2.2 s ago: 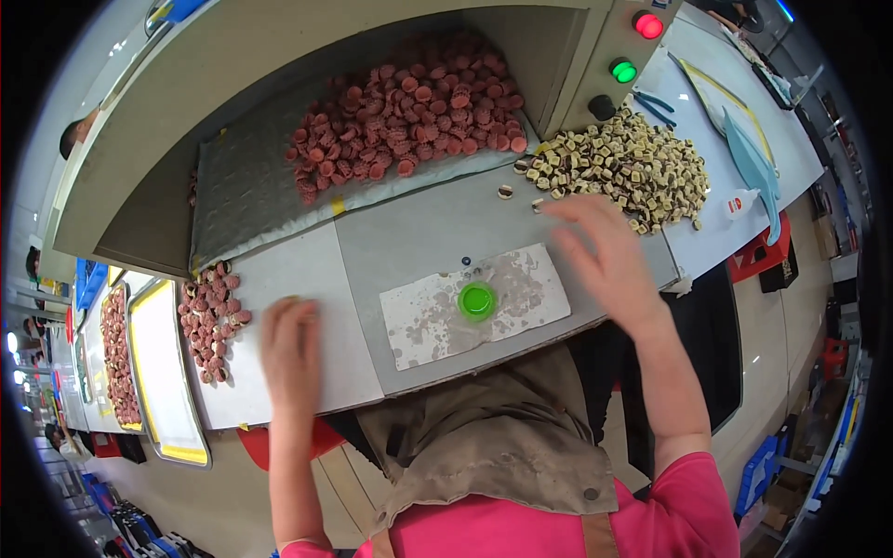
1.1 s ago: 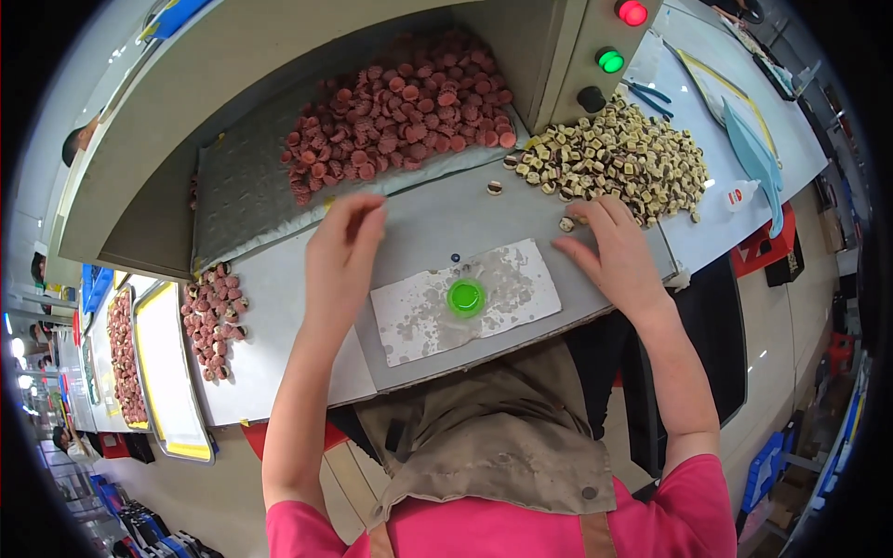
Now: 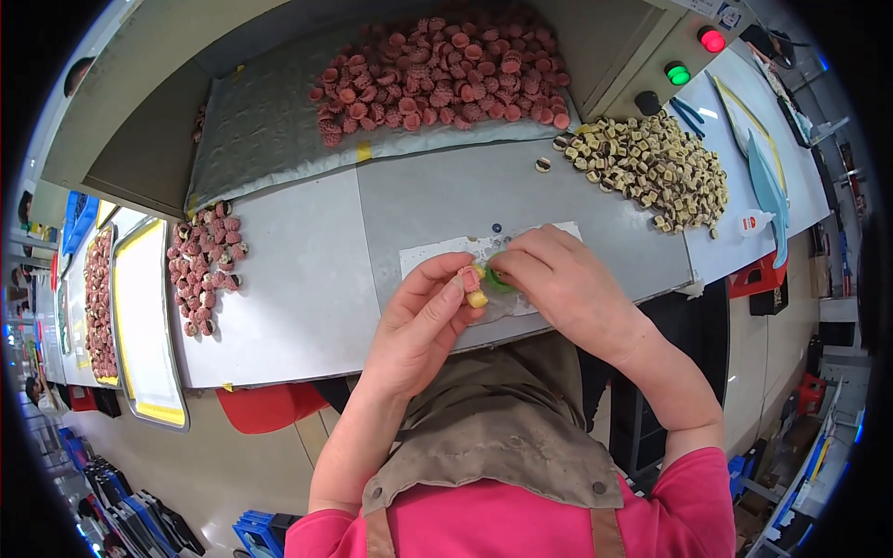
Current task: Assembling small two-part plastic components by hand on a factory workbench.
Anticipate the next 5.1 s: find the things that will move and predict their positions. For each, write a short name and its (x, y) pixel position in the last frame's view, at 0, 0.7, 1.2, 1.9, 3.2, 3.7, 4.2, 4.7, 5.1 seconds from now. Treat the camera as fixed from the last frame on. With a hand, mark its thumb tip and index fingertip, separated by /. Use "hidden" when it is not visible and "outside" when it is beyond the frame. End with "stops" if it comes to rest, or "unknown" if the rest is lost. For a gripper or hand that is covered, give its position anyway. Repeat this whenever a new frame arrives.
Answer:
pink plastic cap: (470, 279) (483, 282) (500, 319) (505, 315) (511, 302) stops
cream and brown plastic piece: (497, 275) (492, 285) (508, 318) (497, 314) (503, 305) stops
left hand: (449, 286)/(465, 256) (468, 289)/(485, 265) (489, 309)/(493, 260) (494, 300)/(503, 263) (497, 316)/(500, 285) (504, 319)/(505, 291) stops
right hand: (521, 280)/(510, 263) (504, 295)/(500, 273) (505, 336)/(504, 294) (509, 337)/(501, 301) (532, 314)/(531, 297) (531, 312)/(530, 299) (526, 313)/(529, 290) (526, 312)/(532, 294) (524, 312)/(535, 298)

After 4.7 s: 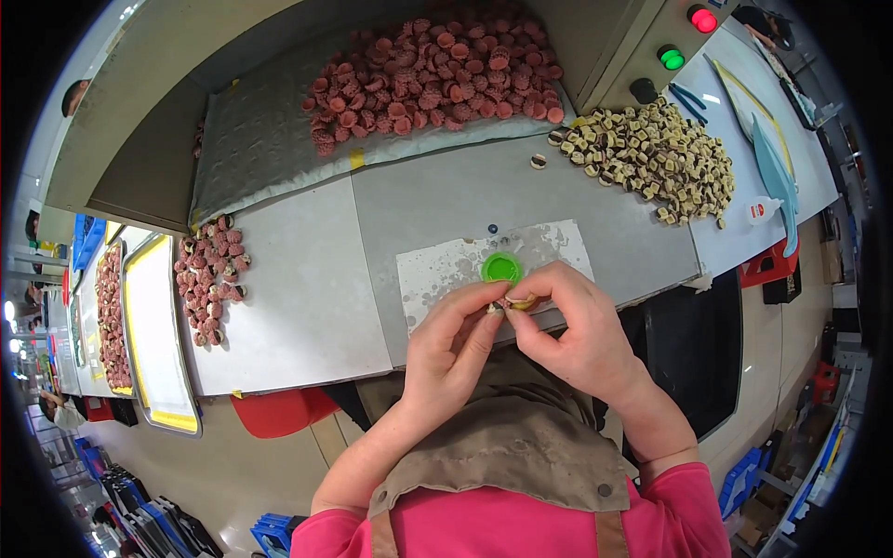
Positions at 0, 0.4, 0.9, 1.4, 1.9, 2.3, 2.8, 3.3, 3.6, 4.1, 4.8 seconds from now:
cream and brown plastic piece: (537, 162) (537, 162) (537, 162) (537, 162) (537, 162) (537, 162) (537, 162) (537, 162) (537, 162) (543, 163) (553, 191)
left hand: (493, 321)/(498, 285) (493, 320)/(499, 288) (494, 321)/(502, 283) (488, 325)/(502, 283) (483, 322)/(501, 288) (480, 321)/(500, 287) (484, 325)/(488, 282) (485, 325)/(487, 289) (290, 300)/(287, 279) (394, 167)/(393, 136) (374, 222)/(373, 204)

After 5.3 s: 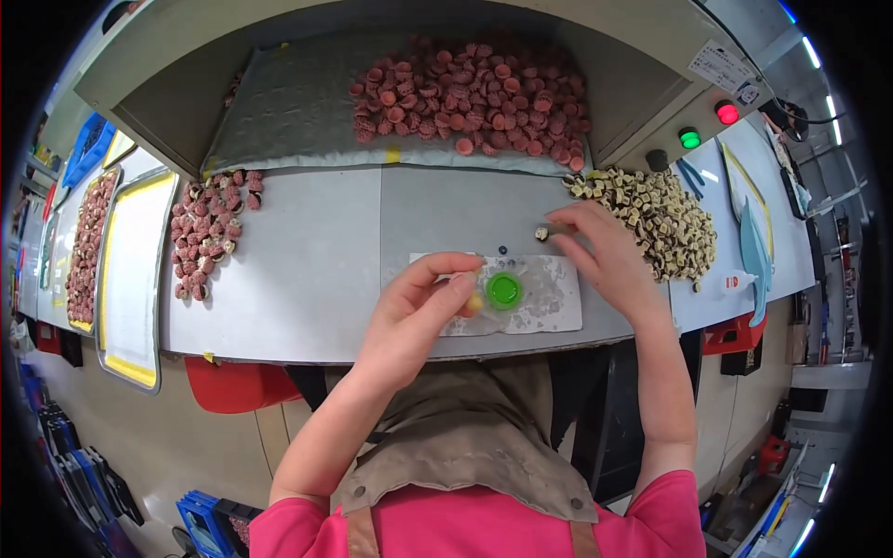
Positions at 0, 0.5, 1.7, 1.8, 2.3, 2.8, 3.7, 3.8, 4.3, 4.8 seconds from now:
pink plastic cap: hidden (460, 276) (472, 289) (473, 289) (474, 289) (481, 291) (488, 327) (487, 318) (483, 310) (483, 309)
cream and brown plastic piece: (541, 233) (538, 226) (515, 286) (514, 285) (482, 293) (489, 294) (498, 328) (496, 322) (476, 308) (477, 306)
left hand: (460, 278)/(469, 260) (436, 274)/(462, 254) (453, 287)/(471, 266) (453, 287)/(472, 268) (456, 292)/(473, 274) (468, 302)/(479, 280) (481, 324)/(488, 268) (483, 322)/(489, 266) (466, 296)/(482, 262) (468, 298)/(483, 266)
right hand: (564, 235)/(561, 220) (545, 236)/(542, 223) (523, 299)/(517, 281) (521, 300)/(516, 281) (490, 304)/(486, 284) (494, 311)/(496, 285) (490, 347)/(488, 312) (490, 342)/(488, 309) (486, 330)/(484, 294) (494, 318)/(484, 293)

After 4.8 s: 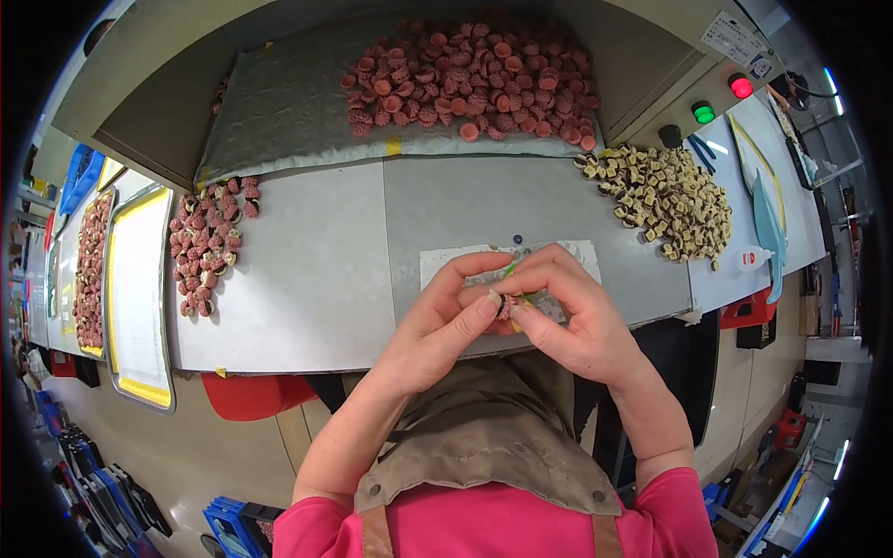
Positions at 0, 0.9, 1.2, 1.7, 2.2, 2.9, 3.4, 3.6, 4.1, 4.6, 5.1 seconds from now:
pink plastic cap: hidden hidden (482, 136) (483, 196) (483, 274) (474, 269) (470, 279) (475, 279) (477, 273) (482, 279) (496, 290)
cream and brown plastic piece: hidden hidden (592, 172) (577, 203) (567, 194) (566, 202) (566, 211) (567, 212) (554, 277) (519, 288) (529, 285)
pink plastic cap: (469, 131) (469, 131) (529, 157) (525, 192) stops
left hand: (490, 296)/(502, 259) (368, 170)/(372, 144) (483, 151)/(483, 130) (467, 273)/(465, 250) (465, 280)/(480, 252) (454, 276)/(469, 245) (459, 289)/(471, 261) (467, 292)/(473, 259) (471, 288)/(471, 251) (470, 292)/(475, 259) (480, 292)/(497, 269)
right hand: (519, 315)/(507, 289) (647, 248)/(645, 227) (605, 186)/(605, 170) (586, 210)/(588, 198) (584, 201)/(574, 183) (574, 211)/(574, 197) (576, 220)/(575, 206) (577, 221)/(575, 207) (571, 286)/(561, 265) (540, 300)/(526, 283) (537, 301)/(531, 277)

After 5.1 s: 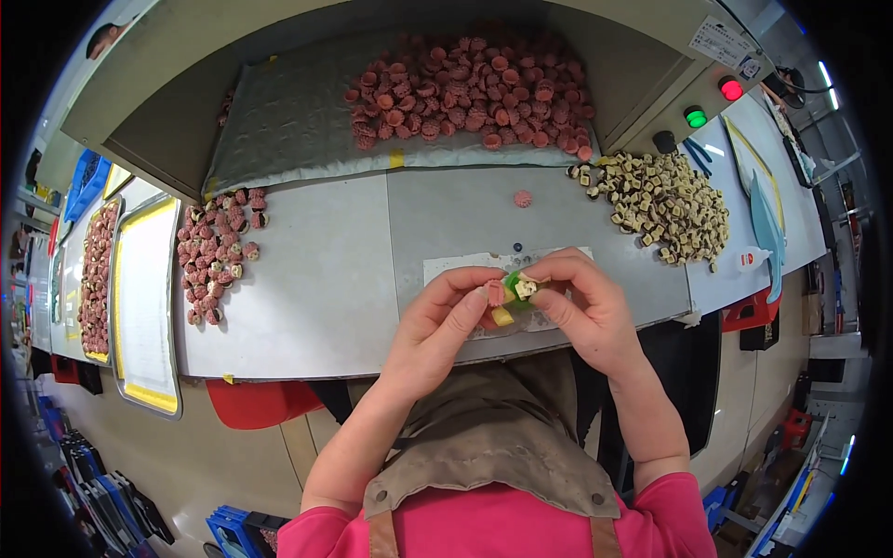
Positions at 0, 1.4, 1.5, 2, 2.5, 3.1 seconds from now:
pink plastic cap: (494, 293) (502, 304) (508, 315) (507, 305) (507, 310) hidden
cream and brown plastic piece: (526, 287) (509, 306) (515, 315) (511, 305) (498, 310) hidden
left hand: (478, 294)/(495, 273) (488, 305)/(496, 270) (492, 309)/(499, 268) (517, 328)/(504, 264) (489, 296)/(500, 260) (478, 287)/(488, 258)
right hand: (534, 303)/(528, 280) (508, 322)/(512, 284) (507, 331)/(507, 292) (496, 325)/(500, 294) (493, 340)/(501, 294) (509, 320)/(503, 292)

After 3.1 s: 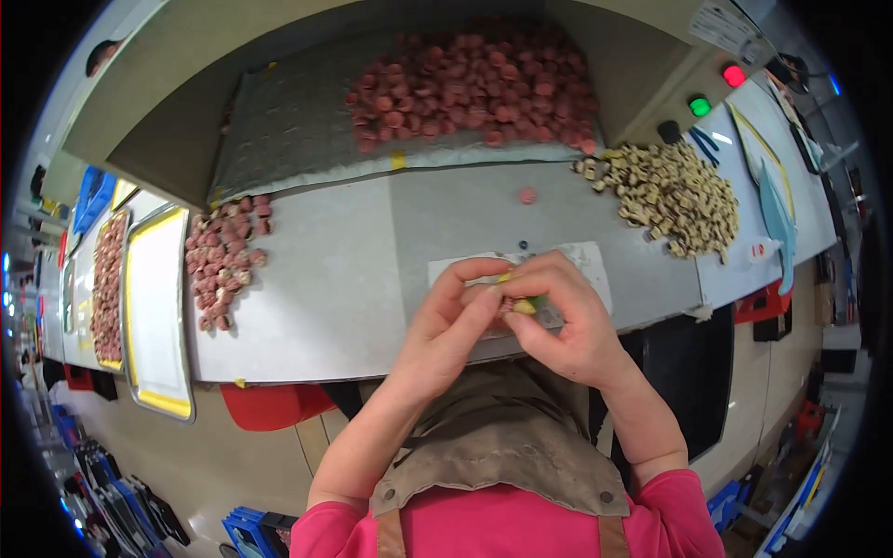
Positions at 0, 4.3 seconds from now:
right hand: (523, 324)/(516, 296) (777, 308)/(779, 299)

